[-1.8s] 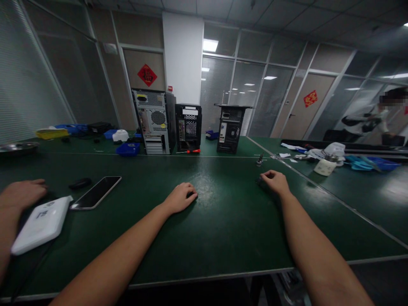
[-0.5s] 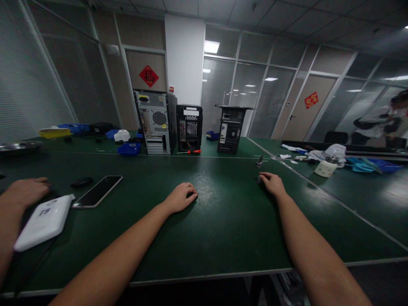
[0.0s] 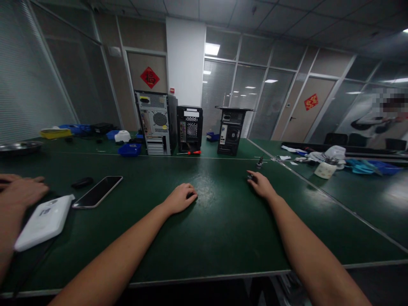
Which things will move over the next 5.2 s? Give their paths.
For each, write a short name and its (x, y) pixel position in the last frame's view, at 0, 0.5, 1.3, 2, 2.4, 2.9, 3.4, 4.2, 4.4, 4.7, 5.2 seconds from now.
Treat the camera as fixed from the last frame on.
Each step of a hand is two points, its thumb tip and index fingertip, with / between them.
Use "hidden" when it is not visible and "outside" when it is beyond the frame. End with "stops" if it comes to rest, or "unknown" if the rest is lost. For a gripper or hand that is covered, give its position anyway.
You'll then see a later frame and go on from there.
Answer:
small metal cylinder: (250, 178) (201, 199) (201, 197) hidden hidden hidden hidden (264, 184) stops
left hand: (198, 196)/(198, 198) (201, 195)/(200, 198) (201, 200)/(199, 202) (203, 200)/(202, 200) (202, 195)/(200, 196) (205, 196)/(206, 199) (187, 194)/(181, 196) (179, 195)/(173, 199) stops
right hand: (249, 180)/(247, 171) (204, 203)/(196, 190) (206, 205)/(194, 190) (207, 205)/(195, 190) (211, 198)/(203, 185) (203, 198)/(204, 196) (252, 170)/(251, 173) (275, 173)/(278, 171) (271, 175)/(271, 174) (263, 176)/(262, 175) (266, 176)/(265, 176)

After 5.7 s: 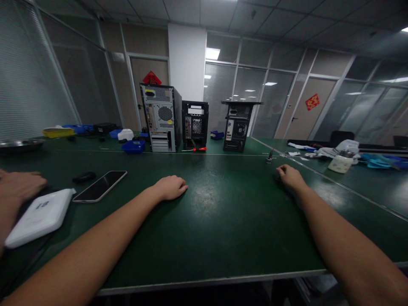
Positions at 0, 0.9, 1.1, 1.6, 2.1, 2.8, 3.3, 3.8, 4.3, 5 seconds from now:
small metal cylinder: (279, 177) (279, 177) (279, 177) (277, 177) (274, 174) (210, 191) (224, 178) (213, 190) (242, 182) (269, 174)
left hand: (189, 187)/(182, 193) (189, 187)/(182, 193) (189, 188)/(182, 193) (189, 187)/(182, 192) (189, 188)/(182, 193) (211, 189)/(209, 196) (209, 191)/(209, 191) (212, 190)/(206, 198) (202, 185)/(195, 192) (199, 186)/(194, 192)
right hand: (278, 170)/(278, 171) (276, 170)/(275, 171) (276, 170)/(277, 172) (277, 171)/(276, 173) (271, 176)/(270, 170) (211, 197)/(203, 177) (223, 184)/(217, 177) (212, 193)/(212, 192) (259, 165)/(257, 167) (280, 162)/(279, 159)

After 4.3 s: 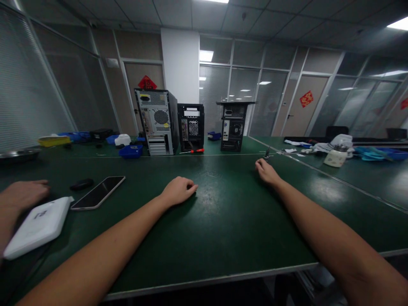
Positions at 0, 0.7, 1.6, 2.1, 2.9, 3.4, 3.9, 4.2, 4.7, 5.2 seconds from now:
small metal cylinder: (239, 181) (266, 172) (266, 172) (265, 169) (265, 169) (231, 176) (207, 191) (208, 192) (208, 195) hidden
left hand: (200, 186)/(194, 193) (198, 187)/(192, 193) (198, 188)/(194, 193) (199, 188)/(194, 193) (199, 188)/(194, 194) (203, 189)/(199, 194) (206, 192)/(205, 194) (204, 188)/(203, 194) (210, 197)/(202, 204) (209, 191)/(202, 200)
right hand: (256, 164)/(255, 166) (276, 159)/(275, 156) (266, 167)/(266, 167) (263, 173)/(264, 166) (262, 172)/(263, 164) (231, 179)/(225, 171) (212, 197)/(201, 185) (223, 183)/(213, 171) (207, 200)/(206, 195) (225, 175)/(225, 176)

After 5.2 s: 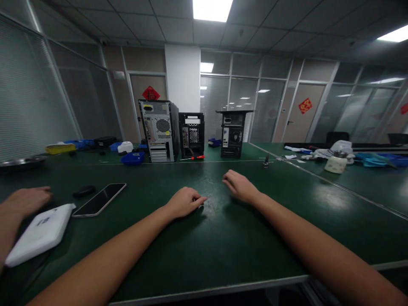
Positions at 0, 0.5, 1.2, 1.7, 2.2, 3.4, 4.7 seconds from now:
right hand: (224, 182)/(224, 183) (255, 174)/(256, 176) (264, 172)/(261, 169) (261, 173)/(258, 170) (261, 175)/(260, 173) (260, 174)/(258, 173) (254, 183)/(252, 172)

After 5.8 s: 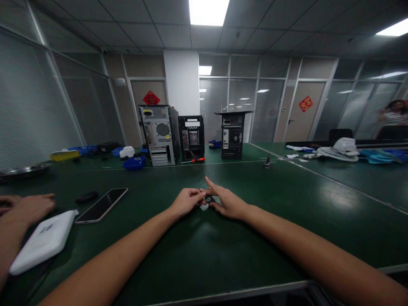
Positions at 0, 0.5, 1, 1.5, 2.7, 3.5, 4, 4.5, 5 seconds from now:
small metal cylinder: (208, 200) (210, 200) hidden hidden (268, 179) (268, 179) (268, 178) (251, 180) (207, 201)
left hand: (208, 192)/(207, 199) (209, 202)/(208, 202) (204, 197)/(204, 195) (210, 200)/(209, 201) (198, 197)/(198, 196) (198, 198)/(198, 197) (198, 198)/(198, 198) (199, 198)/(199, 198) (206, 203)/(206, 204)
right hand: (212, 205)/(206, 176) (210, 207)/(202, 190) (220, 192)/(214, 189) (210, 200)/(210, 198) (271, 169)/(271, 169) (269, 174)/(268, 174) (268, 175)/(267, 173) (252, 184)/(246, 175) (210, 207)/(200, 189)

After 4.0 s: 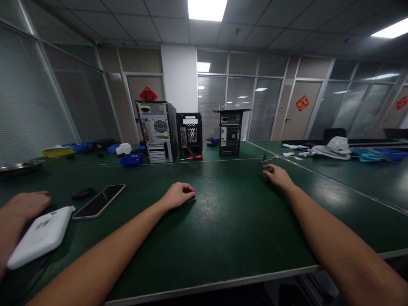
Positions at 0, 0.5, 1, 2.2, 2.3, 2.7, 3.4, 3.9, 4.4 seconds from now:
small metal cylinder: (265, 175) (248, 177) (205, 197) hidden hidden (264, 176) stops
left hand: (196, 194)/(196, 194) (197, 194)/(197, 194) (204, 198)/(204, 199) (201, 194)/(199, 197) stops
right hand: (264, 172)/(264, 170) (249, 181)/(243, 172) (208, 203)/(198, 185) (247, 167)/(246, 168) (255, 169)/(255, 172) (263, 163)/(263, 163) (264, 170)/(262, 170) (263, 172)/(264, 172) (262, 179)/(262, 172)

